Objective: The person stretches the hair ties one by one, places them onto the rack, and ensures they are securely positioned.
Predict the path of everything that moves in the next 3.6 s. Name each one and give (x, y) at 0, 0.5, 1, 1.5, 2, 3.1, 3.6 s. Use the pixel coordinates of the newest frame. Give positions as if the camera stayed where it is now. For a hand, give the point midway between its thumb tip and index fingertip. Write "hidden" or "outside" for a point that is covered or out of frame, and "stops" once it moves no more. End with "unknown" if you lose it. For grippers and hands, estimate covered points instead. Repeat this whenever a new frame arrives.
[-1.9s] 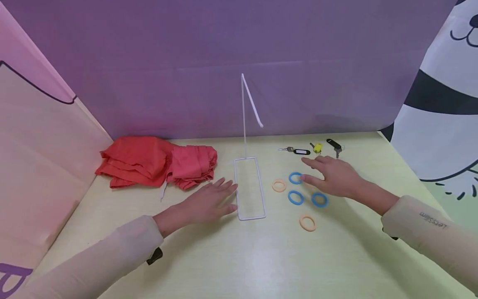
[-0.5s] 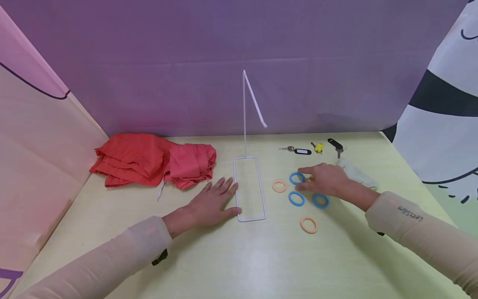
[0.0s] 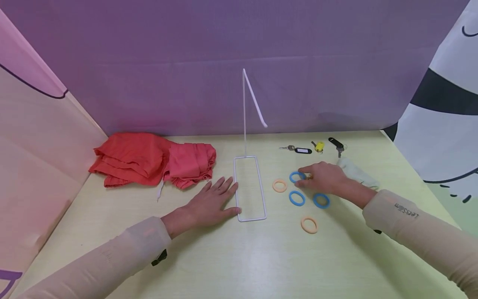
blue hair tie: (298, 178) (297, 176) (298, 166) (300, 139) (295, 147) (276, 133) hidden
right hand: (289, 177) (289, 177) (291, 166) (294, 144) (289, 149) (270, 133) unknown

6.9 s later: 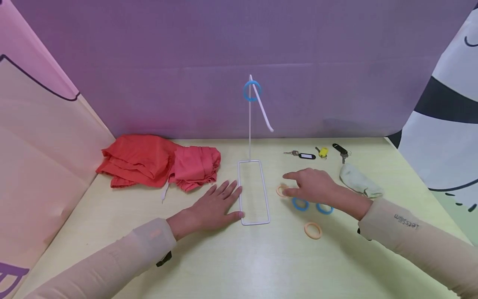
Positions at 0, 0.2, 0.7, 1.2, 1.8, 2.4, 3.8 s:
orange hair tie: (284, 191) (284, 191) (283, 190) (284, 189) (286, 169) (293, 145) (259, 97)
right hand: (276, 184) (276, 189) (275, 191) (277, 190) (278, 171) (287, 148) (256, 100)

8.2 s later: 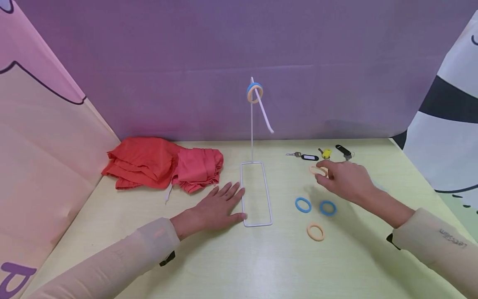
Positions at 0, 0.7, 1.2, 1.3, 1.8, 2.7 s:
orange hair tie: (319, 171) (303, 147) (297, 149) (294, 147) (275, 130) (260, 100)
right hand: (307, 172) (293, 148) (287, 150) (285, 149) (268, 131) (256, 103)

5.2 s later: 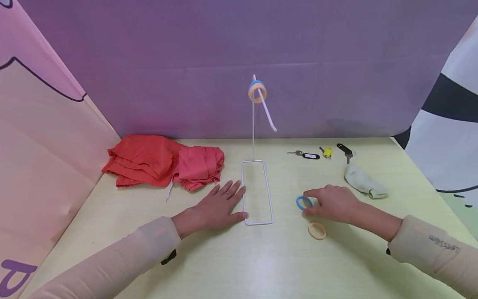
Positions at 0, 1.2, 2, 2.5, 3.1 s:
blue hair tie: (304, 203) (304, 198) (304, 159) (290, 140) (273, 116)
right hand: (296, 203) (296, 198) (296, 160) (282, 141) (270, 116)

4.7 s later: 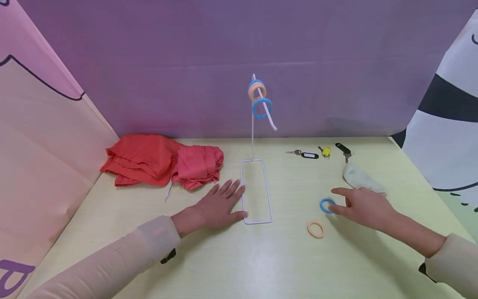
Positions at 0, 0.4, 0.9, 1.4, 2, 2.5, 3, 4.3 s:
blue hair tie: (328, 206) (328, 206) (328, 206) (327, 207) (325, 194) (322, 156) (283, 140) (265, 99)
right hand: (320, 198) (317, 206) (317, 205) (318, 205) (316, 194) (314, 158) (279, 138) (262, 104)

